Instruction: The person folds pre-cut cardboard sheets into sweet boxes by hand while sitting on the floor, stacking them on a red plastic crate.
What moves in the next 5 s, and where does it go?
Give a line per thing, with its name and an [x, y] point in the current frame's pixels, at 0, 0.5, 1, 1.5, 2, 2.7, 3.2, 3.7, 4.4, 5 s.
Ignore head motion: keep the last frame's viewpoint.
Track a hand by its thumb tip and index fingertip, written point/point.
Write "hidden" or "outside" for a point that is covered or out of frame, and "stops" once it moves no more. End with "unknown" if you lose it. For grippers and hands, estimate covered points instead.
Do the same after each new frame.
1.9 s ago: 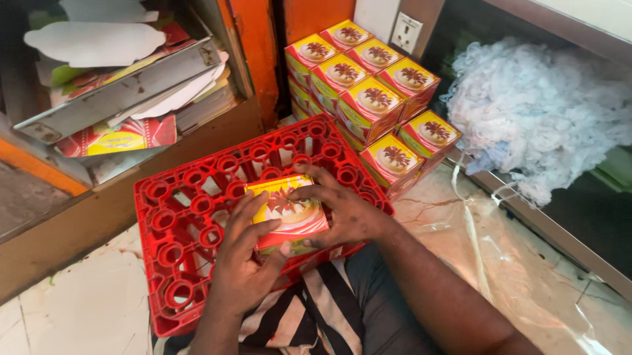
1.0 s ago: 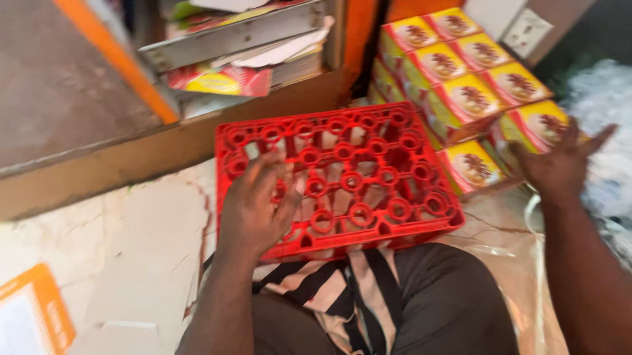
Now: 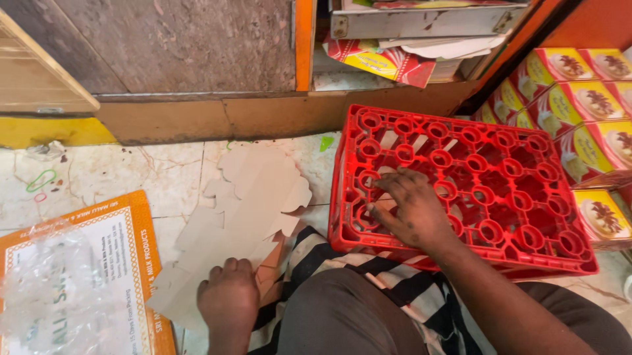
die-cut cardboard box sheet: [232, 232] [234, 205] [519, 125] [471, 167] [458, 170] [461, 176] [482, 172] [488, 165] [505, 180] [495, 174]
left hand: [256, 276]/[245, 279] [179, 257]/[171, 263] [437, 232]/[436, 216] [447, 252]/[433, 211] [424, 244]/[412, 193] [405, 238]/[405, 209] [396, 212]/[386, 191] [488, 283]/[484, 239] [462, 274]/[467, 247] [452, 246]/[442, 243]
right hand: [374, 209]/[380, 183] [372, 213]/[378, 186] outside [489, 179]/[505, 150] [460, 193]/[475, 163] [519, 185]/[553, 165] [558, 184]/[562, 181] [524, 256]/[508, 246] [450, 274]/[435, 290] [476, 256]/[484, 247]

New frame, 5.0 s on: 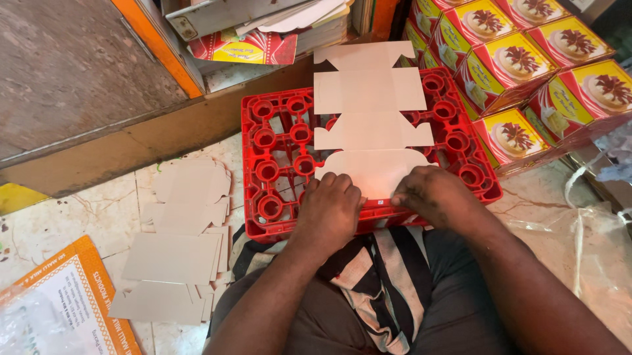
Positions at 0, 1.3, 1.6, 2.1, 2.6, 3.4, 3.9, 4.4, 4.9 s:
die-cut cardboard box sheet: [370, 123] [366, 124] [363, 142] [288, 164] [286, 178] [289, 176] [304, 173] [312, 174] [316, 166]
left hand: [361, 202]/[353, 201] [350, 202]/[350, 188] [347, 199]/[347, 194] [360, 215]/[360, 208] [365, 186]/[348, 164] [340, 183]/[319, 154] [345, 229]/[336, 186] [341, 187]/[322, 158] [340, 183]/[315, 155]
right hand: [394, 203]/[402, 192] [408, 196]/[403, 191] [419, 199]/[422, 195] [403, 202]/[397, 180] [388, 189]/[394, 173] [356, 237]/[366, 175] [362, 233]/[356, 169] [369, 225]/[368, 170] [343, 240]/[348, 175]

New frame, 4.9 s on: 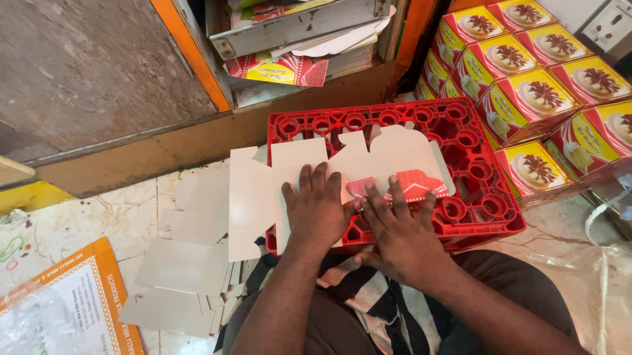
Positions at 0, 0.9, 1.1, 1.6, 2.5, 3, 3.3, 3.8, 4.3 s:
die-cut cardboard box sheet: [334, 185] [368, 180] [385, 172] [386, 175] [400, 157] [393, 160] stops
left hand: [356, 204]/[333, 175] [373, 221]/[362, 194] [369, 251]/[356, 204] [363, 232]/[362, 203] [342, 196]/[339, 186] [344, 197]/[337, 170] [330, 253]/[323, 200] [326, 196]/[316, 181] [333, 211]/[327, 206]
right hand: [357, 261]/[365, 196] [375, 242]/[379, 188] [393, 241]/[398, 177] [394, 238]/[386, 200] [374, 209]/[378, 188] [353, 252]/[353, 193] [356, 249]/[356, 192] [357, 246]/[360, 194] [357, 243]/[361, 193]

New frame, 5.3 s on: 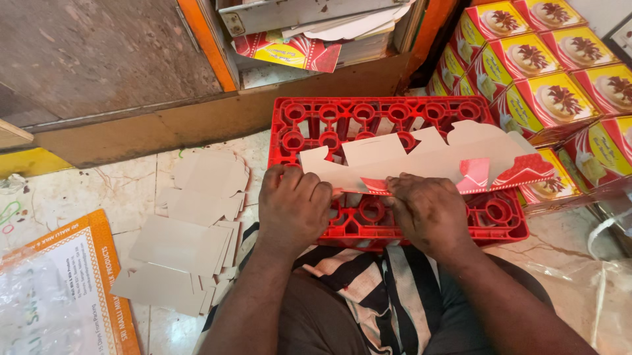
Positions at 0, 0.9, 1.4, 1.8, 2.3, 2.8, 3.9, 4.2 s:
die-cut cardboard box sheet: [420, 165] [409, 153] [383, 170] [379, 164] [357, 150] [340, 150] stops
left hand: [329, 198]/[323, 190] [334, 179]/[315, 163] [375, 209]/[360, 198] [370, 245]/[364, 205] [295, 196]/[297, 180] [375, 223]/[362, 190] [372, 211]/[360, 198] [372, 210]/[361, 198]
right hand: [387, 200]/[395, 193] [446, 209]/[451, 200] [398, 227]/[397, 196] [403, 213]/[405, 189] [421, 204]/[431, 173] [441, 199]/[444, 158] [411, 186]/[414, 164] [400, 208]/[404, 166]

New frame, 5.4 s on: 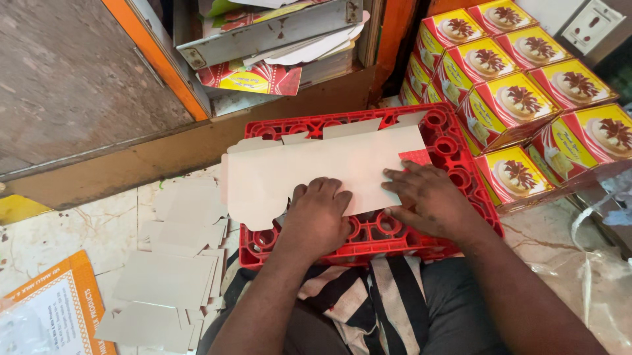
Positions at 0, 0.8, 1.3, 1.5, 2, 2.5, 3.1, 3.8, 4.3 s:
die-cut cardboard box sheet: [326, 170] [330, 168] [330, 171] [333, 171] [339, 169] [338, 180] [341, 178] [343, 174] [373, 169]
left hand: [343, 217]/[346, 195] [348, 184]/[337, 171] [336, 190]/[334, 168] [320, 211]/[307, 174] [326, 228]/[325, 207] [323, 204]/[312, 188] [325, 203]/[308, 178] [315, 210]/[294, 178] [321, 238]/[319, 205]
right hand: [390, 212]/[388, 185] [361, 201]/[362, 182] [358, 210]/[345, 183] [357, 217]/[345, 184] [356, 213]/[356, 183] [362, 214]/[361, 194] [343, 248]/[334, 205] [353, 226]/[354, 197] [378, 201]/[387, 170]

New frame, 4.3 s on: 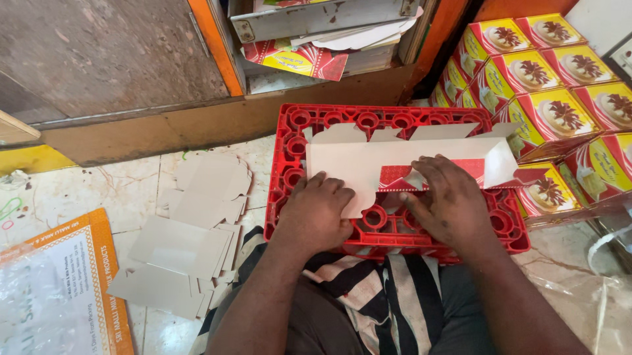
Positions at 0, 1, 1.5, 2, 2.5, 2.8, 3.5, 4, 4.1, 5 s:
die-cut cardboard box sheet: [407, 163] [414, 166] [414, 163] [415, 168] [408, 164] [420, 160] [371, 177] [405, 182] [432, 175] [381, 146]
left hand: [343, 225]/[346, 192] [364, 199]/[349, 167] [401, 242]/[376, 186] [368, 253]/[356, 199] [324, 201]/[303, 187] [323, 186]/[307, 163] [314, 138]/[352, 119] [410, 238]/[376, 166] [410, 212]/[385, 155] [432, 200]/[419, 132]
right hand: [407, 196]/[420, 166] [396, 206]/[403, 179] [392, 210]/[402, 180] [382, 228]/[381, 196] [393, 205]/[402, 164] [397, 198]/[415, 191] [356, 158]/[343, 106] [447, 130]/[451, 129] [491, 117]/[487, 129] [416, 200]/[434, 161]

